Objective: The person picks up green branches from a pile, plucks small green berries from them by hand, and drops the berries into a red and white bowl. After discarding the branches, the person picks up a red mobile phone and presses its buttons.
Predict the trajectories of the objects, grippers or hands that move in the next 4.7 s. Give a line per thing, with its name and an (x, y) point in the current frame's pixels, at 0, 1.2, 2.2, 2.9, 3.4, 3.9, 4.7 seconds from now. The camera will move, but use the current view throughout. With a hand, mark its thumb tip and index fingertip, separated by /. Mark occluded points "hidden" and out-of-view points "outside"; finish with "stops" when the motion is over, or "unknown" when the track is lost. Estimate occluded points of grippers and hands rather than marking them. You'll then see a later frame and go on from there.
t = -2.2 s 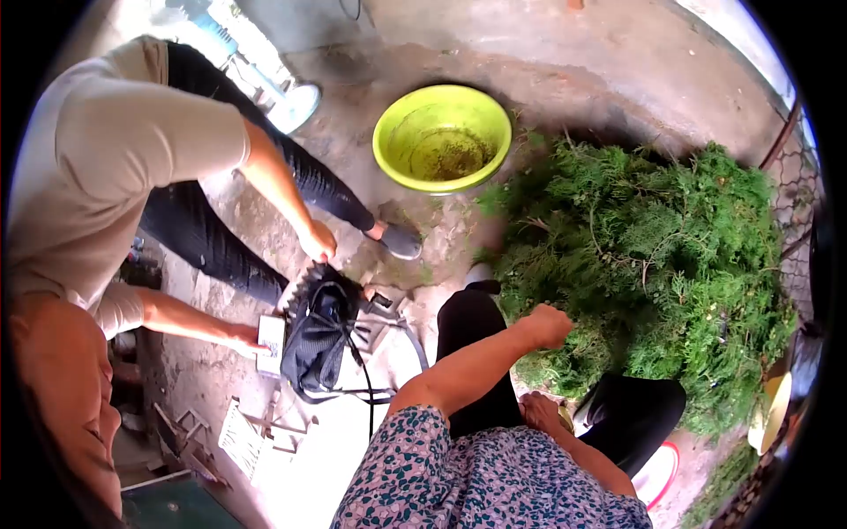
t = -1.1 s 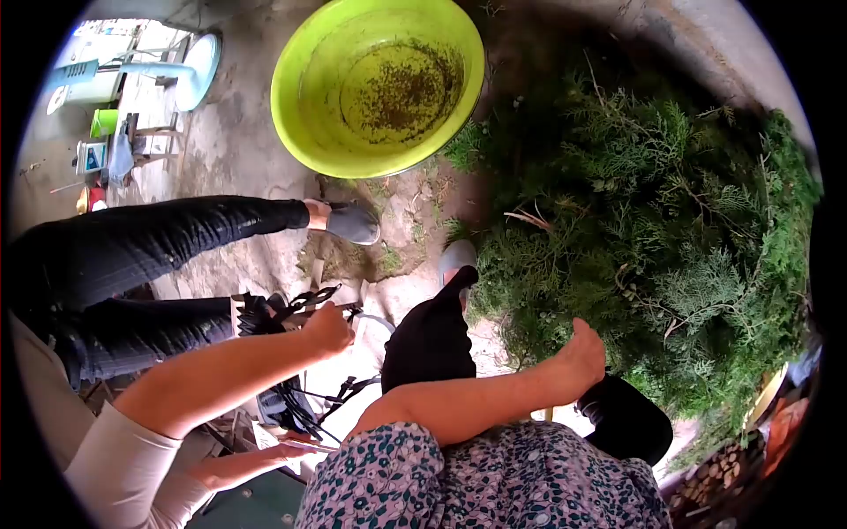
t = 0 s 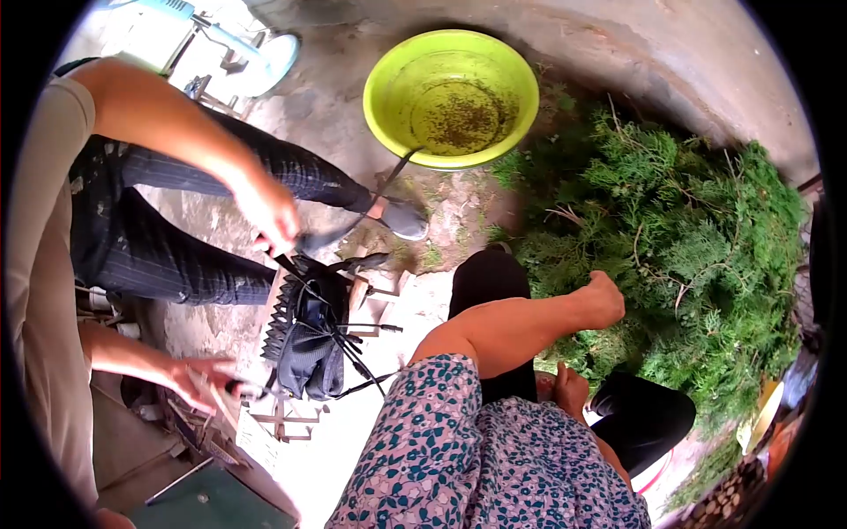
left hand: (599, 317)/(600, 313) (612, 315)/(614, 310) (606, 294)/(612, 290) (592, 391)/(610, 380) (569, 378)/(584, 359) (566, 371)/(574, 356) (667, 384)/(668, 345)
right hand: (560, 364)/(560, 378) (559, 368)/(562, 374) (556, 367)/(558, 379) (531, 371)/(538, 364) (715, 489)/(719, 484) (730, 497)/(736, 492) (710, 404)/(695, 380)

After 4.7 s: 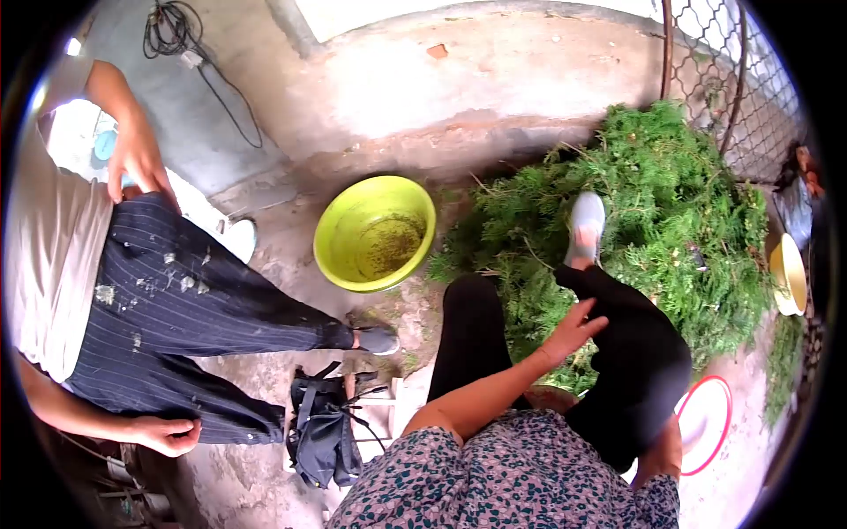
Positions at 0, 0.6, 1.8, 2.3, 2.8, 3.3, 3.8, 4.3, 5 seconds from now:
left hand: (603, 320)/(591, 298) (585, 323)/(584, 302) (557, 377)/(568, 363) (550, 333)/(553, 316) (547, 344)/(550, 329) (505, 270)/(501, 256) (490, 278)/(483, 267) (485, 333)/(478, 300) (476, 361)/(471, 355)
right hand: (659, 302)/(635, 301) (627, 312)/(625, 310) (665, 349)/(657, 346) (657, 276)/(638, 272) (697, 329)/(676, 342) (683, 339)/(683, 330) (649, 327)/(651, 323) (655, 324)/(655, 321) (645, 319)/(646, 314)

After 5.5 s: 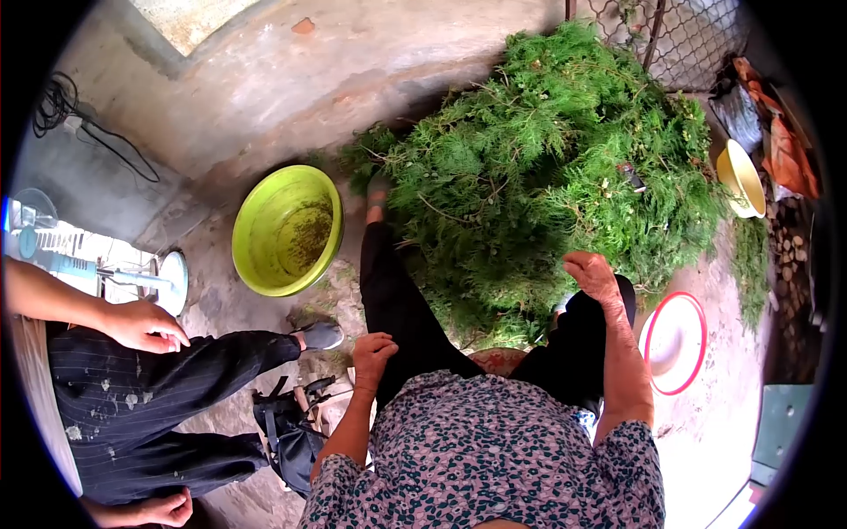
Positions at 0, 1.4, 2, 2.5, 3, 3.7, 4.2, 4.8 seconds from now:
left hand: (396, 349)/(393, 347) (438, 363)/(431, 358) (430, 364)/(424, 361) (442, 385)/(438, 385) (372, 369)/(377, 360) (362, 366)/(362, 365) (370, 274)/(361, 251) (366, 260)/(351, 243)
right hand: (567, 266)/(567, 260) (565, 274)/(567, 268) (565, 274)/(566, 269) (563, 275)/(567, 270) (560, 275)/(562, 269) (561, 275)/(563, 267) (550, 278)/(552, 273) (708, 225)/(709, 219)

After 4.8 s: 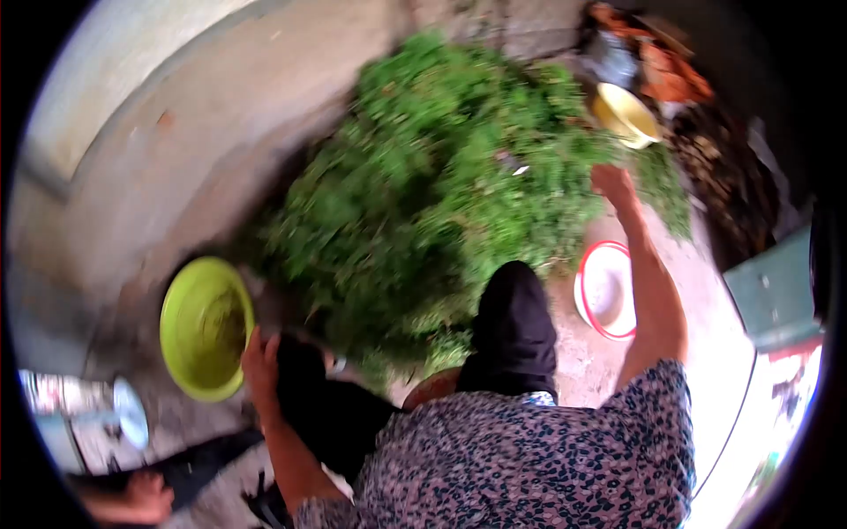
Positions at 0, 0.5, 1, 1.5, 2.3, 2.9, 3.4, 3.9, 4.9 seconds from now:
small cypress branch with a yellowish frond: hidden hidden hidden hidden hidden hidden (423, 359) (401, 323) (347, 268)
left hand: (277, 339)/(260, 327) (283, 350)/(277, 343) (295, 345)/(288, 340) (303, 350)/(295, 344) (316, 314)/(308, 306) (325, 321)/(318, 315) (404, 388)/(399, 387) (324, 346)/(326, 350) (340, 310)/(333, 298)
right hand: (593, 177)/(593, 172) (485, 283)/(487, 268) (489, 281)/(490, 266) (492, 279)/(493, 264) (477, 301)/(474, 286) (480, 282)/(479, 272) (453, 311)/(452, 306) (473, 295)/(471, 290) (417, 363)/(406, 348)

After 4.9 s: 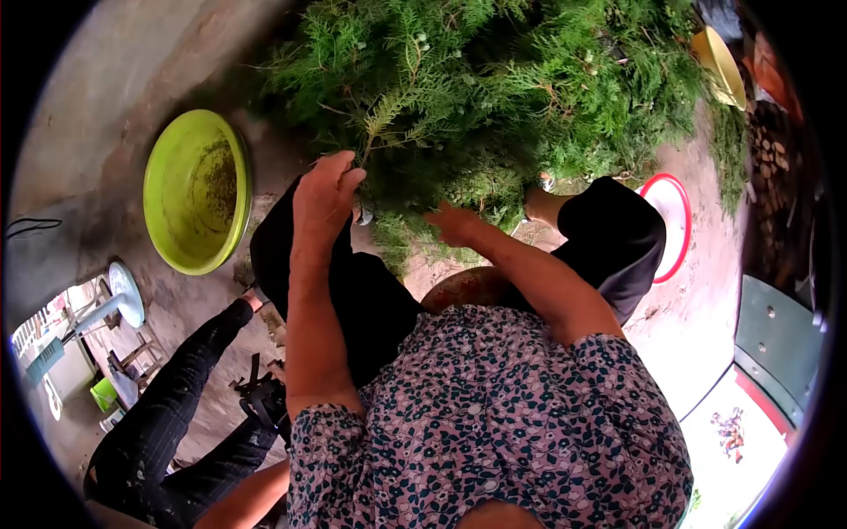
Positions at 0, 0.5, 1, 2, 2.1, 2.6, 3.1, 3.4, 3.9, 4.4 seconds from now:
small green cypress sprig: (457, 235) (474, 246) (523, 51) hidden hidden hidden hidden hidden hidden hidden
large cypress branch with a long curved stem: hidden hidden hidden (468, 216) (482, 220) (464, 216) (448, 11) (506, 61) stops
left hand: (358, 173)/(350, 155) (370, 177)/(358, 158) (349, 172)/(339, 158) (381, 206)/(365, 183) (379, 203)/(363, 180) (354, 171)/(344, 156) (298, 163)/(288, 148) (306, 160)/(297, 146) (310, 160)/(300, 143) (266, 179)/(267, 164)
right hand: (441, 240)/(430, 219) (474, 227)/(473, 210) (536, 95)/(545, 71) (469, 266)/(463, 241) (473, 254)/(465, 236) (490, 220)/(463, 218) (576, 13)/outside outside (512, 130)/(506, 117) (456, 270)/(425, 244)

